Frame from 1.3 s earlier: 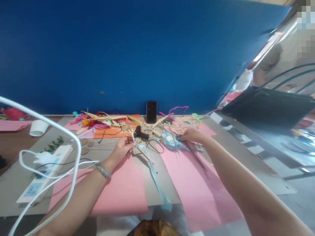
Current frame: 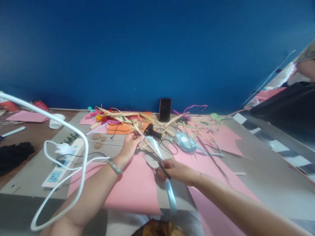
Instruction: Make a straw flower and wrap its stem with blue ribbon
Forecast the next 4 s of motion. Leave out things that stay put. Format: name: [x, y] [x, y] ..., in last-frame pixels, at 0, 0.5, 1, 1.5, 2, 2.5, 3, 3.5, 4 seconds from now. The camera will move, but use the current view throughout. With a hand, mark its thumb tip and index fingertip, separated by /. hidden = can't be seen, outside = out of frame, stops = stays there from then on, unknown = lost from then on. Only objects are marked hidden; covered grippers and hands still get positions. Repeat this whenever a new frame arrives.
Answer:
light blue ribbon strip: [167, 182] [167, 177] [170, 178] stops
black-handled scissors: [159, 162] [159, 157] [156, 152] [157, 152] stops
left hand: [145, 136]/[141, 137] [146, 137]/[142, 139] [147, 141]/[145, 141] stops
right hand: [158, 175]/[162, 177] [154, 162]/[162, 165] [154, 157]/[165, 157] [156, 158]/[164, 158] [156, 158]/[164, 156] [158, 156]/[165, 155] [158, 158]/[165, 155] stops

